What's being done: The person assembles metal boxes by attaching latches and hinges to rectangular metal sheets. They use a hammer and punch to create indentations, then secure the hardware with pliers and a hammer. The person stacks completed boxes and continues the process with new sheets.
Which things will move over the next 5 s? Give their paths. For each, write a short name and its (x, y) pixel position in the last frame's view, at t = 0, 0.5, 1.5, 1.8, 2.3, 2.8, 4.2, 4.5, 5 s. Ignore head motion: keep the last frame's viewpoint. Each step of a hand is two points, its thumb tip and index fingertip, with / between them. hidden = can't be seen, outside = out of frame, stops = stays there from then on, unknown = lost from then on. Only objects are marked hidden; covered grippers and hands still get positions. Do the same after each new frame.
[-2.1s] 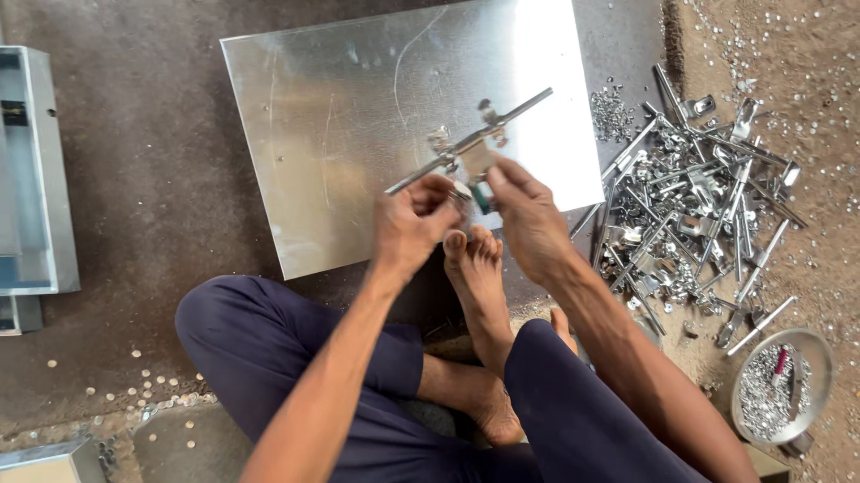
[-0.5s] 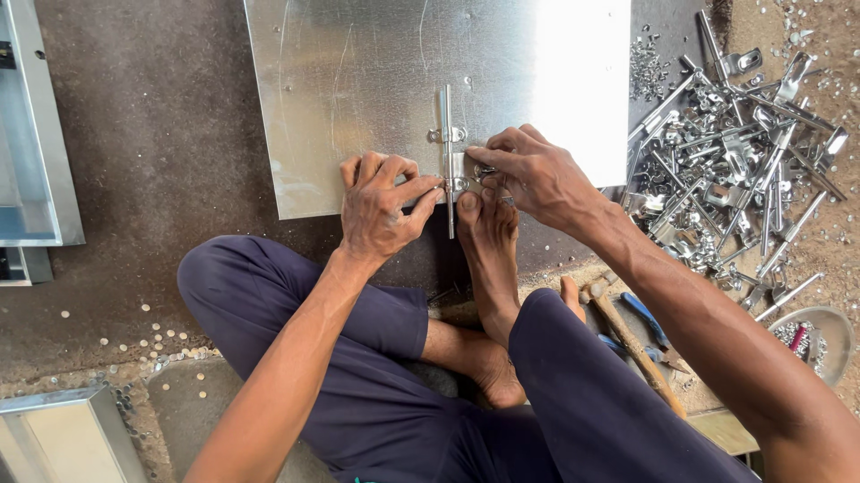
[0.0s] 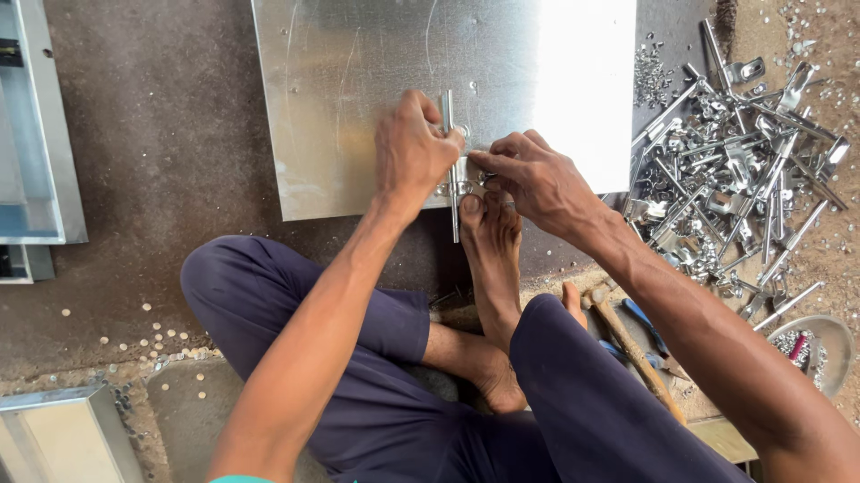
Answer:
steel latch bolt with hasp: (453, 165) (433, 173) (441, 163) (439, 164) (435, 162) (432, 161) (426, 159) (434, 163) (434, 142)
maroon marking pen: (583, 226) (583, 226) (464, 186) (458, 188) (428, 191) (452, 104) (493, 183) (484, 183) (504, 164)
left hand: (452, 130)/(434, 118) (422, 140)/(393, 93) (445, 168)/(436, 83) (447, 169)/(436, 85) (445, 168)/(435, 87) (446, 167)/(436, 83) (446, 158)/(417, 94) (435, 142)/(415, 125) (474, 180)/(470, 155)
right hand: (500, 180)/(472, 155) (600, 200)/(602, 197) (468, 190)/(470, 174) (467, 194)/(468, 178) (439, 197)/(436, 179) (471, 107)/(472, 102) (518, 168)/(507, 169) (493, 168)/(483, 162) (509, 175)/(514, 161)

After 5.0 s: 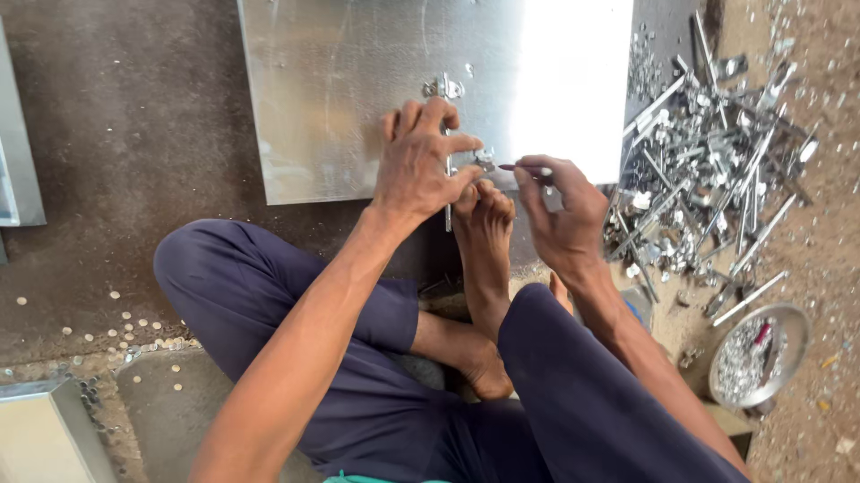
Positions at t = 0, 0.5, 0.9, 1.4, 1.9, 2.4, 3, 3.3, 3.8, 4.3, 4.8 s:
rectangular metal sheet: (437, 70) (437, 70) (437, 70) (437, 70) (437, 70) (437, 70) (476, 79) (458, 97) (471, 113) stops
steel latch bolt with hasp: (447, 141) (450, 144) (445, 140) (445, 142) (472, 131) (417, 234) (435, 295) stops
small steel latch staple: (484, 158) (483, 160) (483, 158) (483, 158) (499, 165) (572, 218) (565, 212) stops
maroon marking pen: (528, 169) (508, 176) (507, 173) (506, 158) (548, 238) (555, 206) stops
wooden-handled hammer: (587, 322) (587, 322) (587, 322) (587, 322) (587, 322) (587, 322) (587, 322) (587, 322) (594, 317) (638, 340) (631, 284)
left hand: (479, 179)/(476, 153) (479, 179)/(478, 153) (479, 177)/(480, 154) (479, 177)/(481, 154) (460, 146)/(464, 91) (412, 257)/(429, 232) (361, 136)/(372, 141) (365, 197)/(371, 187) (418, 282)/(403, 271) (459, 185)/(463, 176) (467, 186)/(461, 172)
right hand: (519, 176)/(524, 162) (496, 182)/(500, 164) (498, 181)/(501, 166) (498, 166)/(503, 151) (541, 238)/(555, 205) (566, 222)/(572, 215) (650, 134)/(637, 160) (602, 170)/(596, 194) (584, 284)/(594, 272) (612, 351)/(620, 325) (616, 340)/(618, 308)

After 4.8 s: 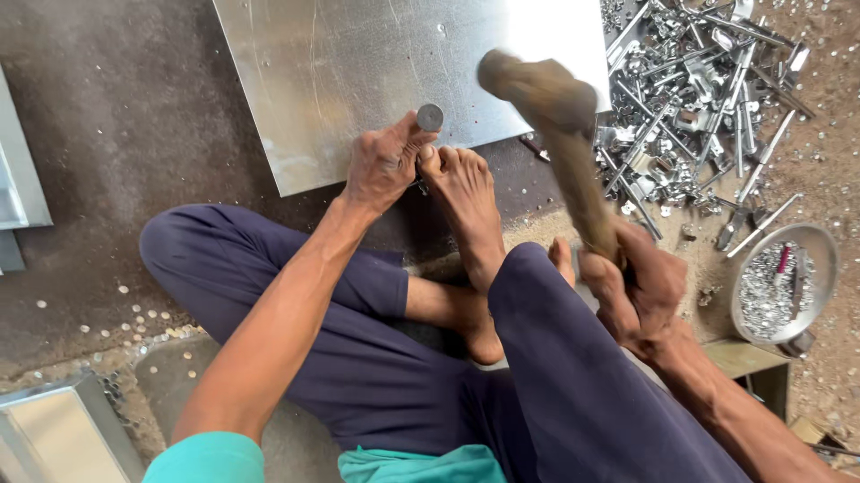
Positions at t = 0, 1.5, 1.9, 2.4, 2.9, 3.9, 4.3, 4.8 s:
steel punch: (426, 129) (452, 116) (455, 106) (445, 132) (481, 79) (491, 85) (497, 122) (506, 116)
wooden-handled hammer: (575, 174) (668, 163) (653, 188) (608, 189) (587, 160) (705, 144) (677, 179) (658, 172)
left hand: (432, 129)/(425, 117) (459, 119)/(462, 103) (456, 113)/(458, 104) (447, 138)/(445, 127) (490, 86)/(496, 72) (497, 100)/(497, 96) (505, 122)/(507, 104) (504, 118)/(506, 101)
right hand: (586, 249)/(587, 220) (616, 249)/(611, 247) (568, 239)/(569, 227) (581, 249)/(584, 225) (569, 218)/(569, 213) (602, 226)/(599, 213) (609, 251)/(605, 237) (613, 244)/(611, 235)

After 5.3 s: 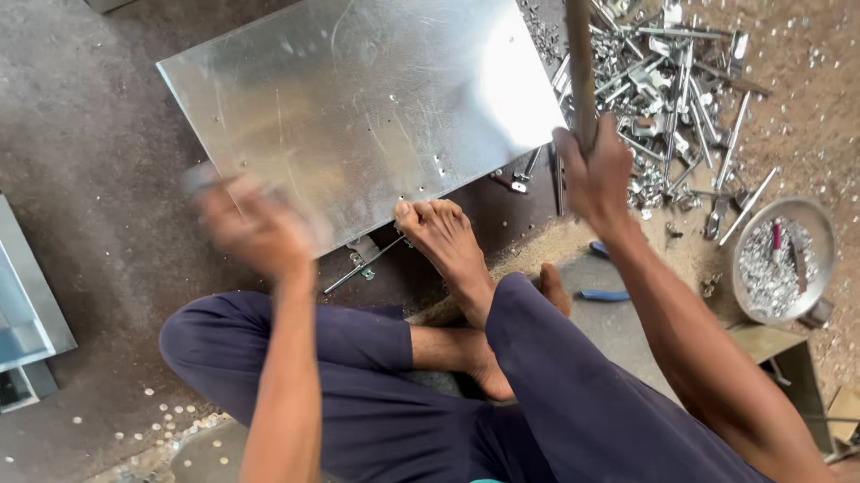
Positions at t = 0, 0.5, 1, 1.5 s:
steel punch: (208, 185) (173, 186) (306, 111) (350, 118)
wooden-handled hammer: (582, 74) (510, 105) (426, 173) (546, 91)
left hand: (249, 180)/(258, 173) (211, 190)/(217, 184) (326, 123)/(326, 110) (356, 127)/(354, 116)
right hand: (557, 136)/(571, 146) (516, 176)/(517, 174) (455, 220)/(455, 194) (513, 199)/(503, 185)

